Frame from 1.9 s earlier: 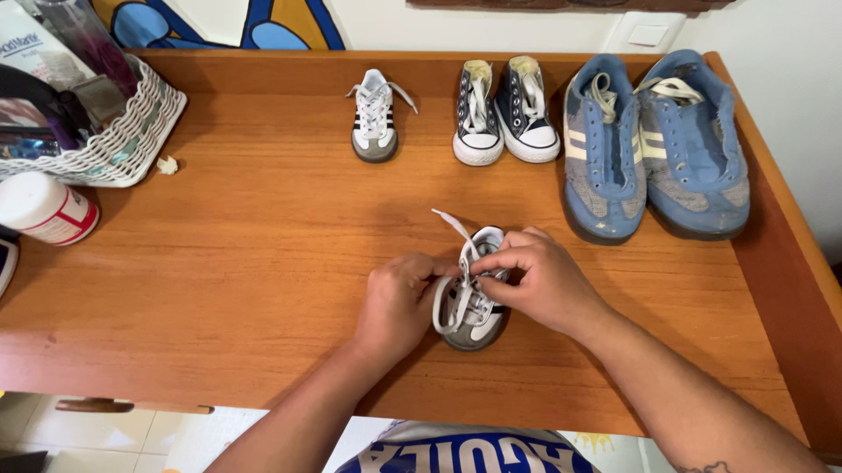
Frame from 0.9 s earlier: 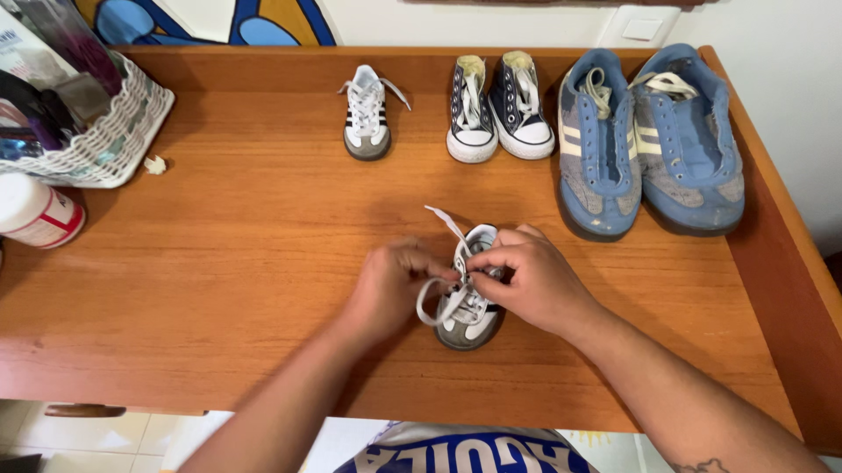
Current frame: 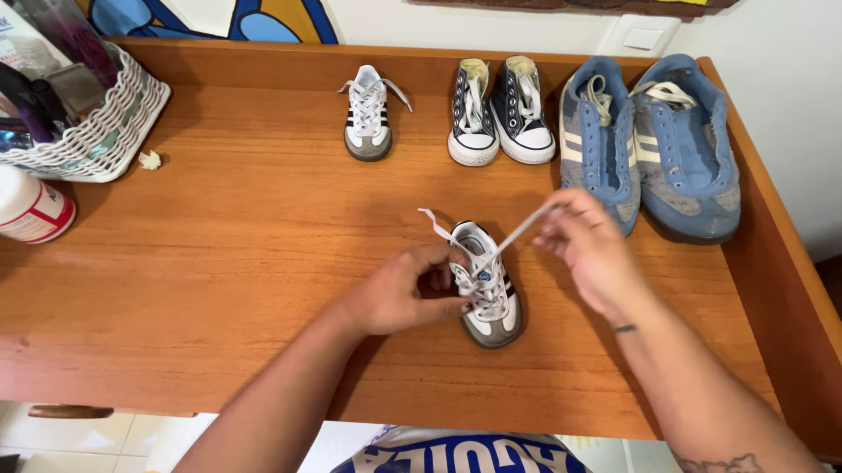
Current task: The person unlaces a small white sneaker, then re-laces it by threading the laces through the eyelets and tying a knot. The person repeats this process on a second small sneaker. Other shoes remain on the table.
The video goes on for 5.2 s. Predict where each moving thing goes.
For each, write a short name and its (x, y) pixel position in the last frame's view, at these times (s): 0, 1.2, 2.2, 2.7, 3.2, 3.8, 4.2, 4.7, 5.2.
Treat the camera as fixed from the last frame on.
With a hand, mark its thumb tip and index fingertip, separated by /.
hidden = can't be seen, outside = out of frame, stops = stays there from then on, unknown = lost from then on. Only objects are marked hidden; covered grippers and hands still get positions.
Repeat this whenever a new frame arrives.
white shoelace of the striped sneaker: (485, 267) (480, 267) (489, 288) (490, 284) (490, 282) (470, 255) (469, 252) (468, 263) (464, 271)
left hand: (465, 311)/(468, 270) (429, 261)/(444, 247) (482, 277)/(487, 269) (483, 280)/(492, 268) (482, 264)/(487, 255) (433, 195)/(430, 192) (439, 218)/(429, 187) (427, 259)/(440, 241) (396, 274)/(392, 273)
right hand: (553, 211)/(544, 210) (559, 274)/(543, 277) (508, 280)/(513, 279) (494, 271)/(499, 257) (496, 316)/(500, 264) (496, 323)/(497, 265) (494, 321)/(497, 263) (495, 321)/(500, 265) (483, 282)/(478, 261)

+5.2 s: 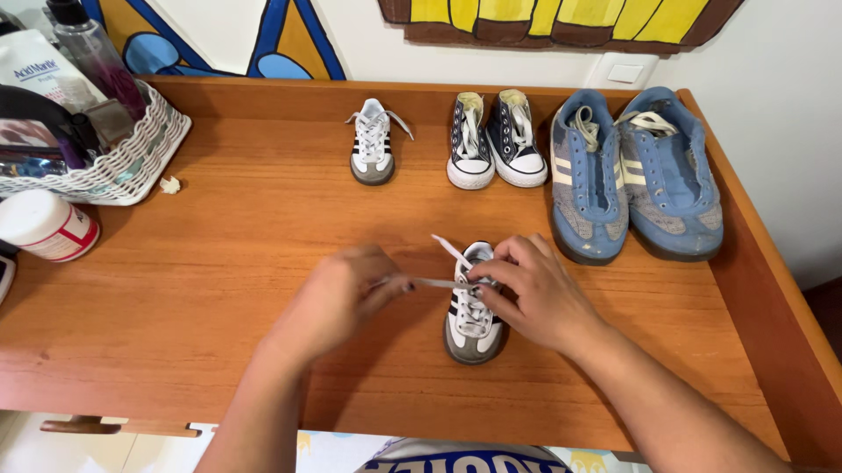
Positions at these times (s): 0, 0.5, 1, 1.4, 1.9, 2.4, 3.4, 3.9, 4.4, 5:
small white sneaker with black stripes: (475, 304) (473, 306) (474, 306) (475, 305) (475, 305) (471, 305) (482, 311) (479, 311) (477, 310) (423, 142)
white shoelace of the striped sneaker: (460, 285) (463, 288) (460, 290) (460, 284) (461, 289) (460, 293) (478, 287) (481, 279) (474, 299) (418, 135)
left hand: (398, 287)/(394, 287) (439, 304)/(445, 269) (409, 294)/(404, 285) (438, 289)/(440, 278) (448, 298)/(449, 280) (449, 291)/(452, 278) (470, 310)/(465, 282) (469, 313)/(463, 283) (459, 295)/(445, 268) (454, 287)/(444, 281)
right hand: (479, 296)/(475, 277) (485, 292)/(476, 284) (485, 289)/(478, 285) (477, 285)/(468, 277) (476, 288)/(469, 277) (471, 293)/(467, 280) (503, 254)/(502, 254) (533, 223)/(531, 219) (478, 306)/(485, 285) (421, 135)/(430, 126)

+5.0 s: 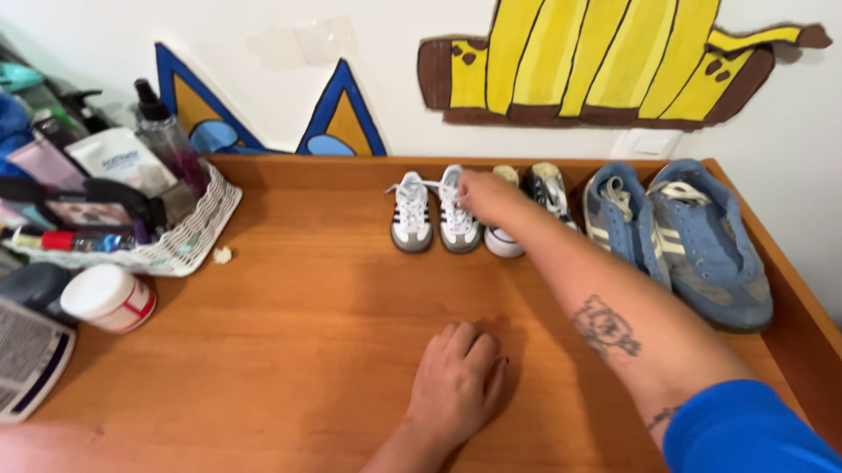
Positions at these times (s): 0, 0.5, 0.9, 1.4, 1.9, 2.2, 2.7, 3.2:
small navy high-top sneaker: (504, 217) (504, 217) (504, 217) (501, 215) (528, 195) (535, 293) (518, 327) (518, 327)
loose white shoelace: (502, 205) (498, 199) (513, 206) (495, 361) (486, 346) (481, 349) (474, 373) (486, 418)
left hand: (499, 364)/(490, 358) (494, 366)/(481, 357) (491, 364)/(479, 345) (483, 355)/(478, 322) (471, 340)/(469, 318) (462, 340)/(458, 317) (446, 341)/(447, 332) (486, 430)/(473, 369)
right hand: (455, 203)/(463, 194) (489, 207)/(493, 179) (523, 197)/(531, 184) (517, 213)/(515, 193) (543, 172)/(549, 138) (549, 269)/(553, 233) (504, 410)/(496, 400) (536, 400)/(527, 399)

